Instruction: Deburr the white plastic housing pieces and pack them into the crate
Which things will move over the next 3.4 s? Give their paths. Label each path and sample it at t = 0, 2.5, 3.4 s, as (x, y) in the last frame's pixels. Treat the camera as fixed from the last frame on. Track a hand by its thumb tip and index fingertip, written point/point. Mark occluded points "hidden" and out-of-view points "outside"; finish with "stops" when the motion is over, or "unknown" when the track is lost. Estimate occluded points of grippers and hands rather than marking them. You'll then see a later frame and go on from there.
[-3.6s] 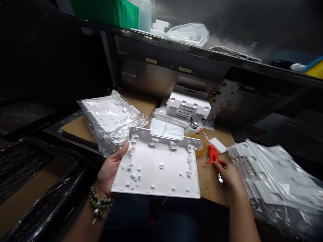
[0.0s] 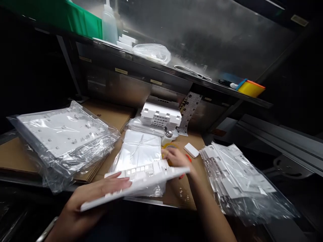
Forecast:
white plastic housing base with clips and port slots: (139, 182) (115, 168) (126, 169)
small white sponge piece: hidden (167, 132) (118, 183)
left hand: (116, 191)/(125, 184) (111, 186)/(112, 175) (116, 188)/(123, 176)
right hand: (163, 151)/(164, 159) (167, 131)/(165, 132) (125, 184)/(123, 179)

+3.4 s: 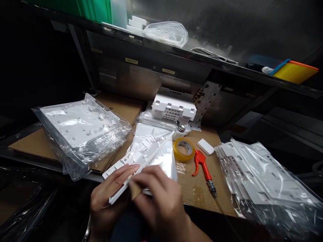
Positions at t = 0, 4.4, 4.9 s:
red air blow gun: (202, 165) (166, 219) (214, 176)
small white sponge piece: (131, 179) (185, 148) (185, 148)
right hand: (139, 181)/(136, 176) (167, 217)/(169, 226) (217, 177)/(219, 172)

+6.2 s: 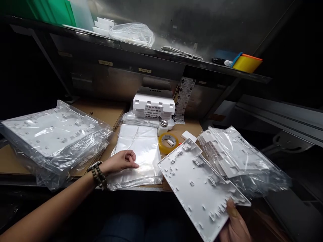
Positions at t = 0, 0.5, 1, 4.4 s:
white plastic housing base with clips and port slots: (199, 188) hidden hidden (240, 150)
clear plastic bag: (137, 153) (132, 155) (125, 169) (251, 167)
left hand: (140, 168)/(134, 162) (133, 163)/(135, 166) (135, 149)/(137, 156) (207, 182)/(217, 172)

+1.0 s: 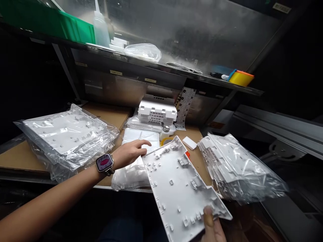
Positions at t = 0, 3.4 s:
clear plastic bag: (132, 168) (248, 171)
left hand: (140, 151)/(142, 158) (207, 184)/(217, 176)

